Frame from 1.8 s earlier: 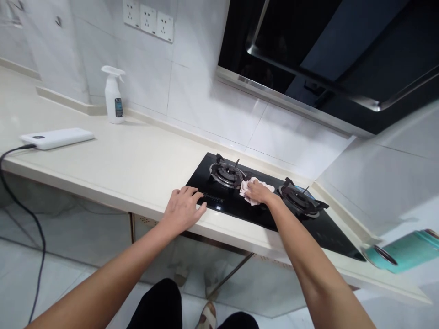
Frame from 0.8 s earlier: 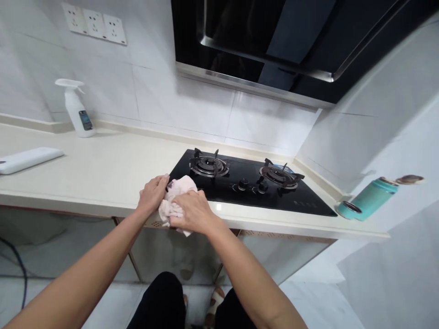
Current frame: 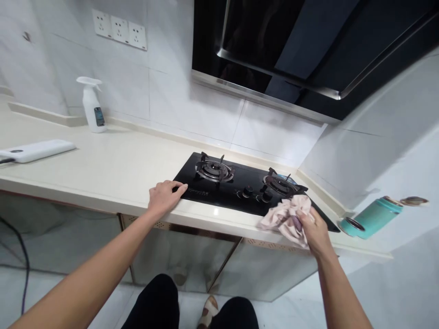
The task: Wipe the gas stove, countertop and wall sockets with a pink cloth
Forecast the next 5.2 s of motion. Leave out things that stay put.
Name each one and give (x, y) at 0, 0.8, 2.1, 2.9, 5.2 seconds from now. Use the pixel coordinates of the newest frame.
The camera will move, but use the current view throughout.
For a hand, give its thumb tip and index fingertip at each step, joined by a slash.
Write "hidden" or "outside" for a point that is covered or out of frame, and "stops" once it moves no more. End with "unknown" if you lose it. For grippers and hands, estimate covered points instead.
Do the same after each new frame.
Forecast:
pink cloth: (287, 219) (205, 194) (273, 230) (225, 221) hidden
left hand: (186, 186)/(184, 189) (173, 182)/(176, 179) (181, 252)/(182, 241) (168, 184)/(167, 176) (169, 186)/(164, 185)
right hand: (296, 211)/(293, 211) (202, 192)/(206, 185) (278, 235)/(280, 220) (225, 232)/(222, 213) unknown

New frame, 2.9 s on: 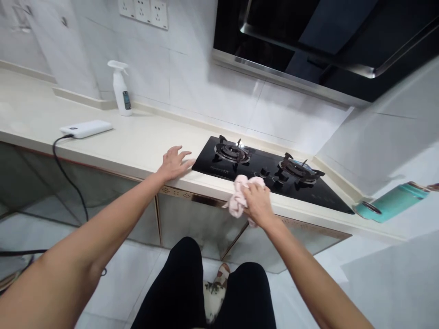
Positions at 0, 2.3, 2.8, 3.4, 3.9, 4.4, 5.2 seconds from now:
pink cloth: (243, 195) hidden (205, 217) (225, 216) (327, 247) (321, 279) (298, 268)
left hand: (193, 160)/(191, 154) (193, 162)/(187, 162) (196, 164)/(190, 165) (194, 164)/(187, 164) (193, 163)/(185, 163) (193, 160)/(187, 162) (295, 279)/(293, 228)

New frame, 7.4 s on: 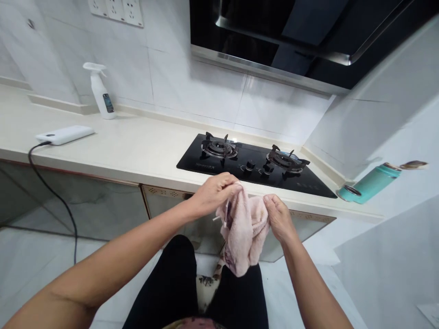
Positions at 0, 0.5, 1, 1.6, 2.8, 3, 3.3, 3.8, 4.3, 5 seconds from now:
pink cloth: (242, 227) (246, 233) (266, 226) (235, 246) (230, 220) (224, 219) (209, 211) (214, 153) (209, 152) (207, 178)
left hand: (240, 187)/(238, 193) (207, 177)/(202, 187) unknown
right hand: (265, 195)/(264, 204) (284, 197)/(287, 200) (283, 186)/(283, 187) (275, 245)/(250, 253) (309, 190)/(306, 193) (287, 200)/(293, 189) (285, 197)/(277, 187) unknown

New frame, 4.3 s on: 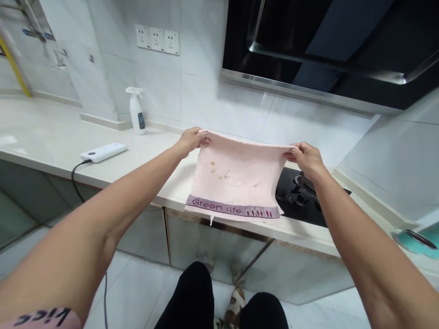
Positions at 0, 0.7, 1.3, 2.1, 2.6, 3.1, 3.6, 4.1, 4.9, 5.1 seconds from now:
pink cloth: (239, 178) (234, 205) (242, 205) (214, 201) (248, 199) (249, 199) (280, 218) (355, 227) (221, 209) (198, 203)
left hand: (208, 134)/(208, 138) (192, 185)/(193, 184) (179, 178)/(183, 180) (178, 178)/(182, 181) (178, 177)/(179, 180) (183, 178)/(182, 180) (181, 177)/(179, 179) stops
right hand: (289, 147)/(290, 151) (270, 203)/(276, 212) (272, 192)/(281, 194) (196, 203)/(201, 190) (245, 193)/(247, 186) (236, 196)/(246, 184) (283, 220)/(275, 207) (351, 220)/(359, 223) (206, 218)/(222, 204) (186, 216)/(195, 196)

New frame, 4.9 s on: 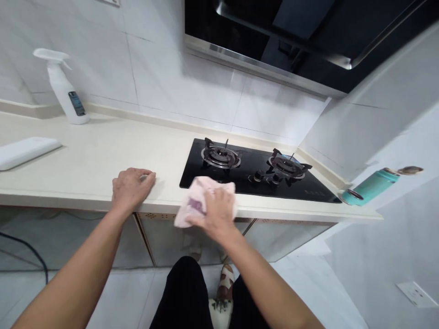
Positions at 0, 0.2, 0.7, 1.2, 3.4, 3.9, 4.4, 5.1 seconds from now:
pink cloth: (204, 202) (178, 201) (250, 204) (318, 209) (329, 234) (285, 239) (245, 232) (162, 229)
left hand: (152, 174)/(150, 176) (151, 173)/(148, 176) (151, 173)/(143, 175) (150, 173)/(140, 175) unknown
right hand: (189, 215)/(204, 197) (165, 218)/(172, 195) (255, 214)/(250, 206) (320, 223)/(320, 208) (332, 226)/(331, 226) (282, 234)/(284, 232) (238, 229)/(250, 217) (154, 238)/(147, 230)

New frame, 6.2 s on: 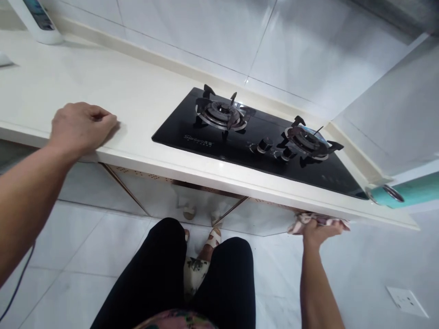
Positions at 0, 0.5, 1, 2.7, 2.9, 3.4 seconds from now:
pink cloth: (317, 224) (263, 215) (210, 206) (226, 204) (199, 203) (220, 199)
left hand: (119, 115)/(112, 120) (114, 120)/(111, 122) (112, 121)/(119, 126) stops

